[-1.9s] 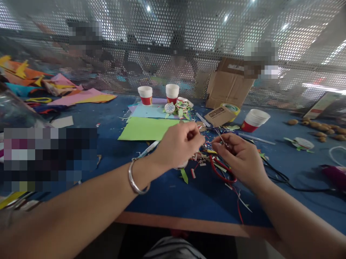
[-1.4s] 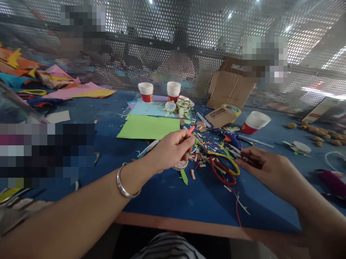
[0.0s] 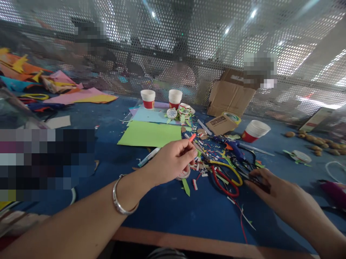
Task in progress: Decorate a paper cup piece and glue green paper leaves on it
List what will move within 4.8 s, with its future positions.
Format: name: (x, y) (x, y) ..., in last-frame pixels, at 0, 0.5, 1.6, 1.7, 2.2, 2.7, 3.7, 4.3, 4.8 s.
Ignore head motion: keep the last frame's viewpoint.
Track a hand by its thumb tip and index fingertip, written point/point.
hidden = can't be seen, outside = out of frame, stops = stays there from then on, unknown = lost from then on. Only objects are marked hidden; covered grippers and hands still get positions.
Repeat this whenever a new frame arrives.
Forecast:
round paper cup base with red pattern: (184, 173) hidden hidden hidden hidden hidden (182, 169) (181, 168) (190, 166)
small dark-handled scissors: (254, 181) (248, 173) hidden hidden hidden hidden hidden hidden hidden
green paper leaf cutouts: hidden hidden (201, 160) (202, 161) (204, 165) (202, 167) (199, 182) (198, 185) (198, 185)
left hand: (199, 152)/(193, 158) (201, 156)/(194, 163) (204, 166)/(200, 168) (205, 166)/(200, 167) (208, 171)/(202, 172) (198, 170)/(196, 172) (185, 176)/(183, 158) (180, 180)/(186, 164) (187, 173)/(203, 165)
right hand: (246, 179)/(250, 176) (250, 176)/(247, 173) (206, 166)/(203, 164) (206, 166)/(203, 165) (205, 168)/(203, 170) (203, 171)/(202, 175) (203, 179)/(206, 187) (204, 177)/(199, 176) (199, 167)/(197, 167)

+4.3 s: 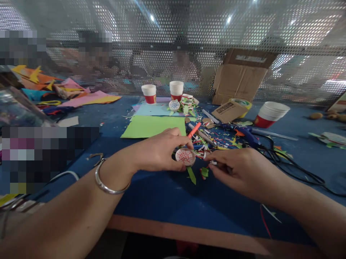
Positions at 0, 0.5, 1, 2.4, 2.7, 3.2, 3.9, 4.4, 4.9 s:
round paper cup base with red pattern: (185, 157) (193, 151) (193, 139) (177, 114) (180, 115) (184, 120) (181, 124) (207, 151) (220, 151)
blue hot glue gun: (246, 135) (246, 135) (246, 135) (252, 109) (270, 90) (272, 101) (242, 117) (242, 114) (240, 119)
left hand: (185, 169)/(192, 153) (191, 159)/(209, 149) (201, 141)/(197, 120) (181, 116)/(184, 110) (183, 117)/(185, 111) (186, 123)/(190, 118) (183, 122)/(184, 126) (206, 147)/(210, 145) (223, 154)/(221, 150)
right hand: (212, 165)/(206, 165) (205, 152)/(203, 154) (207, 146)/(206, 148) (255, 112)/(260, 111) (275, 98)/(271, 98) (269, 104)/(259, 105) (232, 127)/(242, 140) (231, 122)/(235, 130) (217, 131)/(216, 139)

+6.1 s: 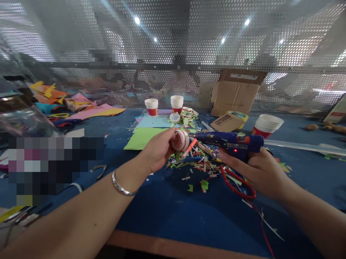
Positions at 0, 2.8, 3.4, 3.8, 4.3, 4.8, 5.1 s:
blue hot glue gun: (235, 142) (237, 147) (231, 151) stops
right hand: (217, 152)/(218, 160) (221, 156)/(216, 154) (219, 159)/(220, 162) (219, 158)/(223, 164) (220, 159)/(225, 165) (219, 158)/(226, 166) (220, 157)/(220, 162)

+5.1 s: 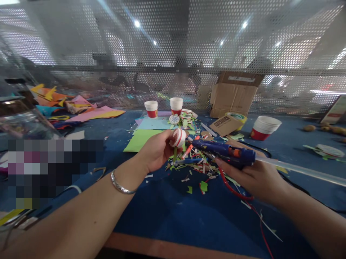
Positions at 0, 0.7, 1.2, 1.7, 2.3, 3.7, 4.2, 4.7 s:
round paper cup base with red pattern: (178, 138) (176, 133) (180, 137) (185, 144) stops
blue hot glue gun: (228, 153) (233, 141) (230, 143) (223, 152) (228, 156) stops
left hand: (177, 134)/(182, 137) (173, 133)/(183, 128) (177, 135)/(189, 134) (183, 139)/(188, 144) (186, 138)/(186, 147) (186, 138)/(191, 145) (185, 137)/(193, 145) (185, 137)/(190, 146)
right hand: (219, 158)/(219, 164) (222, 147)/(233, 155) (221, 149)/(232, 158) (224, 151)/(239, 156) (209, 184)/(206, 186) (206, 180)/(207, 187) (208, 184)/(205, 188) (207, 187)/(204, 192)

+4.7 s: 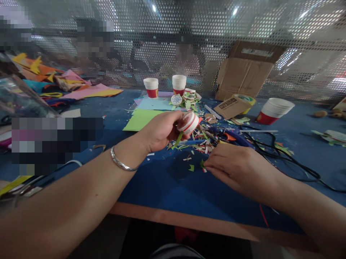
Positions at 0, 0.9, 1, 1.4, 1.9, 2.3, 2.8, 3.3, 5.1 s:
round paper cup base with red pattern: (188, 123) (188, 123) (188, 123) (189, 124) (193, 138) (195, 140) (195, 139) (194, 138) (191, 137)
small green paper leaf: hidden hidden hidden (205, 160) (209, 136) (209, 134) (210, 134) (213, 136) (215, 134)
left hand: (187, 116)/(193, 124) (189, 114)/(188, 126) (189, 115)/(190, 126) (189, 117)/(193, 124) (196, 133)/(190, 138) (198, 136)/(188, 140) (198, 136)/(189, 140) (195, 135)/(191, 139) (192, 133)/(193, 138)
right hand: (208, 165)/(205, 170) (209, 167)/(207, 172) (209, 168)/(207, 172) (212, 160)/(205, 165) (220, 144)/(210, 142) (219, 148)/(210, 143) (218, 147)/(210, 145) (221, 140)/(219, 140) (223, 141)/(219, 139)

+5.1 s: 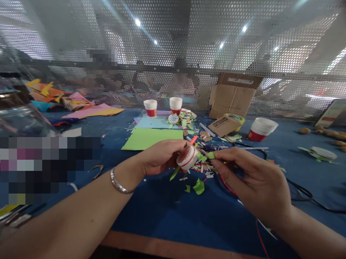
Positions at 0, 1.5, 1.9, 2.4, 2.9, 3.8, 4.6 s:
round paper cup base with red pattern: (187, 158) (195, 153) (194, 152) (191, 153) (195, 154) (193, 160) (194, 162)
small green paper leaf: (209, 155) hidden (203, 159) (202, 158) (206, 157) (205, 160) (204, 155)
left hand: (188, 154)/(189, 158) (192, 154)/(195, 154) (192, 154)/(192, 152) (191, 153)/(193, 150) (195, 150)/(197, 148) (192, 151)/(201, 151) (194, 153)/(202, 151)
right hand: (216, 162)/(212, 160) (216, 166)/(210, 157) (209, 167)/(207, 156) (209, 162)/(208, 162) (205, 162)/(207, 170) (206, 158)/(206, 168) (203, 165)/(205, 168)

